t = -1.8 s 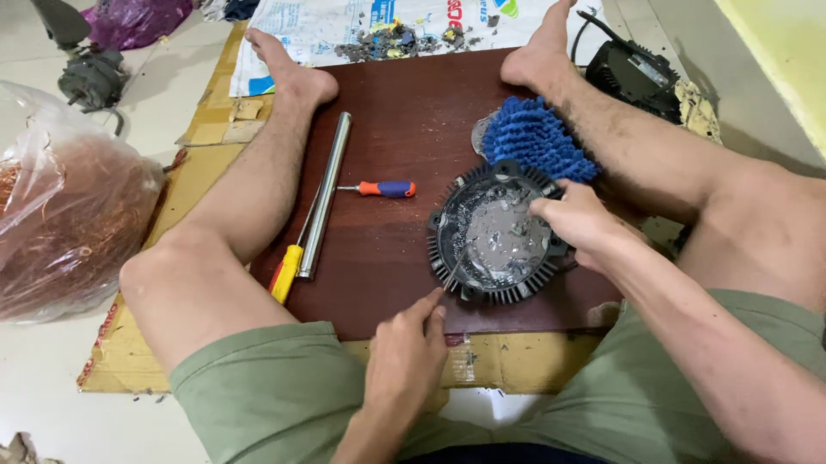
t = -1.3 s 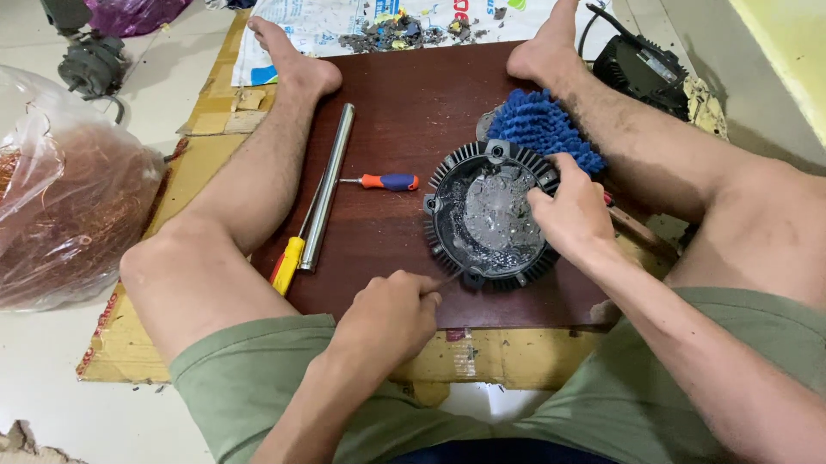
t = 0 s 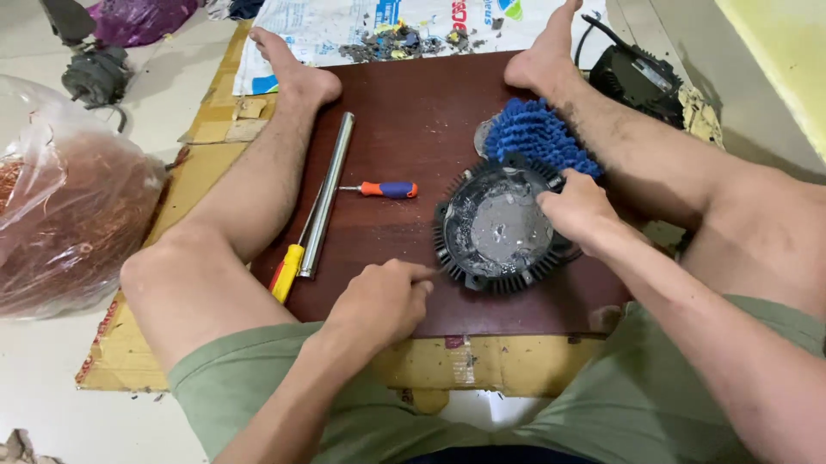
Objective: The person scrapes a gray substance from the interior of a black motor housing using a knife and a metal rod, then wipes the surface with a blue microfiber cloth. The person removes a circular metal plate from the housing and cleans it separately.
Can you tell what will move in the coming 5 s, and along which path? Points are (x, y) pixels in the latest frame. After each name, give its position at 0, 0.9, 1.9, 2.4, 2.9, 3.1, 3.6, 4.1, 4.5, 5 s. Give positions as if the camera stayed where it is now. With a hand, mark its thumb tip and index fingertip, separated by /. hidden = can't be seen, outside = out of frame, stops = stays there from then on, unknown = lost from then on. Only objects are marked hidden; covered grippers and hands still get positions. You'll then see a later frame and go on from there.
black finned motor housing: (505, 226) (501, 240) (490, 236) (470, 253) (470, 253) (470, 253) (470, 253) (470, 253) (470, 253) (491, 240)
thin dark-handled screwdriver: (440, 271) (453, 233) (385, 253) (382, 244) (377, 217) stops
wooden-handled knife: (630, 231) (630, 231) (630, 231) (630, 231) (577, 211) (589, 238) (576, 240) (526, 191) (418, 230) (393, 252)
left hand: (421, 282)/(431, 274) (432, 258)/(438, 253) (383, 287)/(368, 278) (404, 276)/(385, 266) (404, 276)/(383, 266) (404, 275)/(384, 266) (400, 275)/(383, 264) (424, 246)/(432, 247) (419, 244)/(435, 258) (387, 269)/(388, 263)
right hand: (540, 195)/(560, 174) (538, 215)/(540, 207) (508, 242)/(530, 236) (582, 193)/(600, 188) (591, 230)/(607, 206) (590, 231)/(602, 223) (575, 244)/(589, 227) (531, 197)/(538, 193) (485, 227)/(500, 216) (526, 240)/(547, 239)

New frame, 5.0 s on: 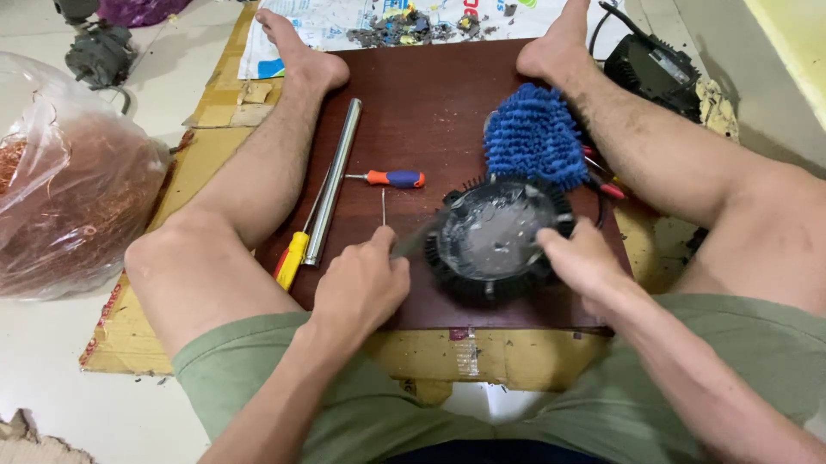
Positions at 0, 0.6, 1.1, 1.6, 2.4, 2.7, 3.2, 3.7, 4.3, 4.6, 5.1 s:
black finned motor housing: (499, 236) (507, 203) (489, 210) (484, 212) (492, 202) (494, 203) (483, 202) (482, 201) (480, 199) (487, 203) (486, 219)
wooden-handled knife: (407, 245) (351, 277) (338, 294) (425, 245) hidden hidden hidden (438, 241) (433, 242) (432, 243) (428, 237)
left hand: (394, 262)/(395, 257) (419, 236)/(417, 243) (407, 246)/(403, 250) (408, 256)/(400, 262) (408, 233)/(405, 242) (414, 224)/(409, 238) (410, 238)/(407, 250) (411, 251)/(409, 259) (416, 255)/(402, 260) (418, 255)/(412, 262) (412, 238)/(409, 249)
right hand: (536, 237)/(557, 237) (532, 188)/(544, 149) (521, 199)/(530, 158) (525, 203)/(533, 158) (544, 204)/(557, 155) (540, 206)/(553, 150) (529, 205)/(540, 147) (525, 206)/(531, 147) (526, 203)/(532, 145) (533, 205)/(545, 157) (536, 216)/(548, 185)

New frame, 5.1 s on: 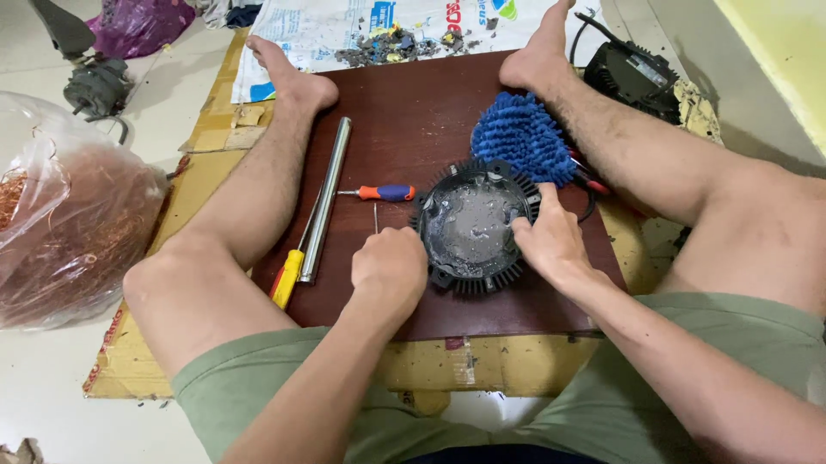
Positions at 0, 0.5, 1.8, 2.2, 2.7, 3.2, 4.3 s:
black finned motor housing: (476, 227) (476, 229) (481, 234) (481, 237) (485, 238) stops
thin dark-handled screwdriver: (376, 219) (376, 219) (368, 248) (425, 272) (457, 245) (454, 243) (472, 238)
wooden-handled knife: (416, 248) (412, 243) (339, 262) stops
left hand: (404, 248)/(402, 259) (399, 253)/(393, 260) (399, 295)/(381, 279) (427, 281)/(436, 268) (453, 268)/(462, 268) (451, 267)/(458, 261) (460, 272)/(459, 273)
right hand: (523, 221)/(533, 190) (523, 220)/(534, 191) (504, 194)/(530, 170) (500, 196)/(509, 178) (503, 199)/(512, 182) stops

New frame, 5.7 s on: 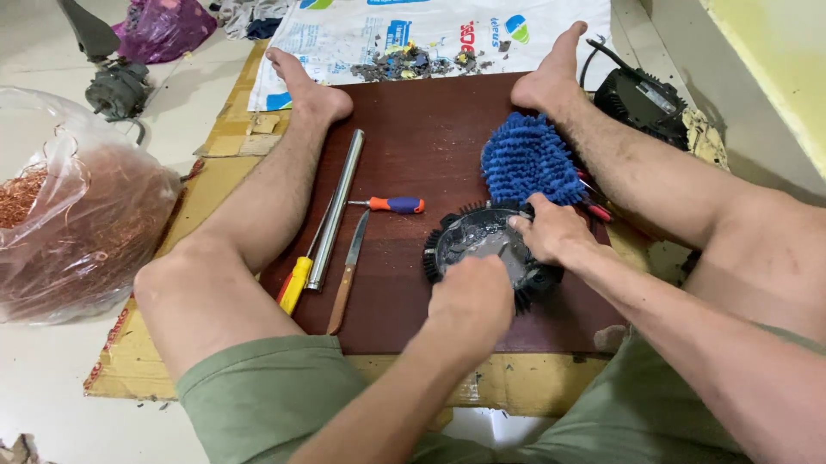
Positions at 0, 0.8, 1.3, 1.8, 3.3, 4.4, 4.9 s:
black finned motor housing: (493, 255) (491, 248) (500, 272) (497, 274) (495, 274) (494, 257) (495, 249)
thin dark-handled screwdriver: (502, 250) (504, 249) (458, 255) (460, 275) (477, 280) (498, 253) (514, 260)
left hand: (487, 286)/(490, 289) (494, 285)/(498, 289) (435, 268)/(450, 261) (435, 295)/(448, 294) (459, 333)/(465, 296) (489, 294)/(487, 291) (500, 288)/(502, 292)
right hand: (513, 217)/(528, 203) (522, 217)/(540, 206) (507, 214)/(518, 210) (503, 209)/(502, 218) (507, 210)/(510, 222) (523, 205)/(528, 209) (544, 215)/(566, 226)

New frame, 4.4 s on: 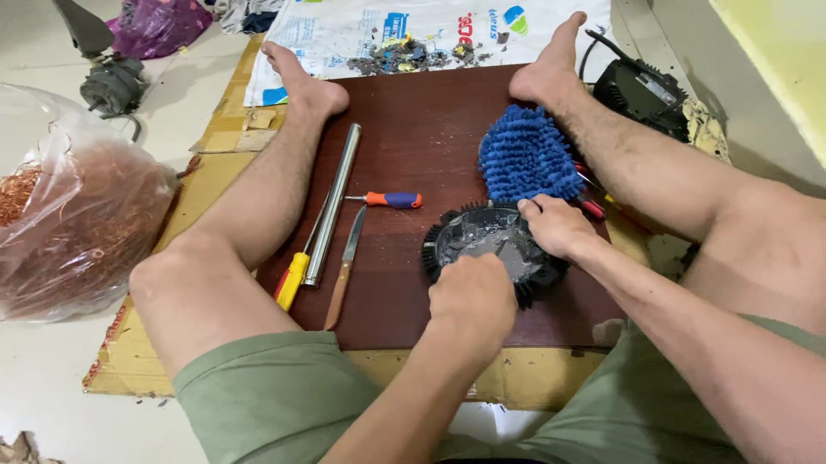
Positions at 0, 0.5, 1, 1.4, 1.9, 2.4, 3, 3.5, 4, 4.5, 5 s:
black finned motor housing: (494, 254) (494, 246) (493, 247) (495, 245) (495, 250) (488, 255) (482, 257) (478, 259) (478, 259) (478, 259) (473, 277)
thin dark-handled screwdriver: (498, 250) (513, 257) (518, 261) (522, 264) hidden hidden hidden (488, 278) (472, 287) (470, 277) (458, 279)
small gray chunk of compound: hidden hidden hidden hidden hidden hidden hidden hidden (504, 250) (535, 192) (528, 188)
left hand: (488, 291)/(487, 288) (499, 285)/(502, 288) (521, 270)/(518, 283) (505, 287)/(515, 286) (500, 286)/(495, 285) (504, 300)/(503, 308) (484, 306)/(486, 309) (467, 288)/(480, 289) (460, 296)/(471, 297) (447, 291)/(461, 293) (428, 293)/(447, 295)
right hand: (524, 201)/(529, 205) (546, 211)/(568, 222) (527, 190)/(539, 215) (542, 193)/(549, 223) (543, 203)/(537, 216) (551, 230)/(539, 239) (519, 247)/(519, 243) (517, 260)/(509, 261) (511, 247)/(511, 248) (517, 200)/(533, 192) (521, 238)/(547, 250)

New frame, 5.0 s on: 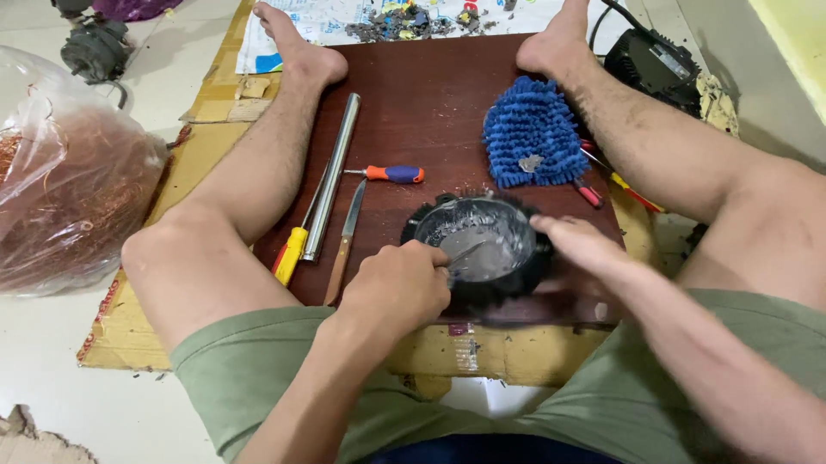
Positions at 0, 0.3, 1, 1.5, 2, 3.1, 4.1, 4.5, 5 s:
black finned motor housing: (478, 253) (480, 257) (506, 263) (516, 268) (515, 268) (519, 259) (517, 257) (508, 248) (504, 241)
thin dark-handled screwdriver: (461, 255) (473, 271) (481, 271) (475, 264) hidden (484, 259) (467, 241) (470, 247) (470, 230)
left hand: (430, 269)/(448, 271) (442, 282)/(462, 288) (448, 283)/(464, 291) (435, 286)/(449, 293) (455, 283)/(465, 287) (460, 307)/(469, 292) (443, 263)/(438, 266) (447, 286)/(450, 279) (450, 265)/(455, 260)
right hand: (524, 214)/(548, 226) (511, 187)/(519, 202) (516, 195)/(516, 196) (520, 207)/(524, 211) (508, 208)/(514, 209) (520, 205)/(528, 214) (518, 203)/(527, 210) (522, 204)/(532, 217) (520, 216)/(535, 213)

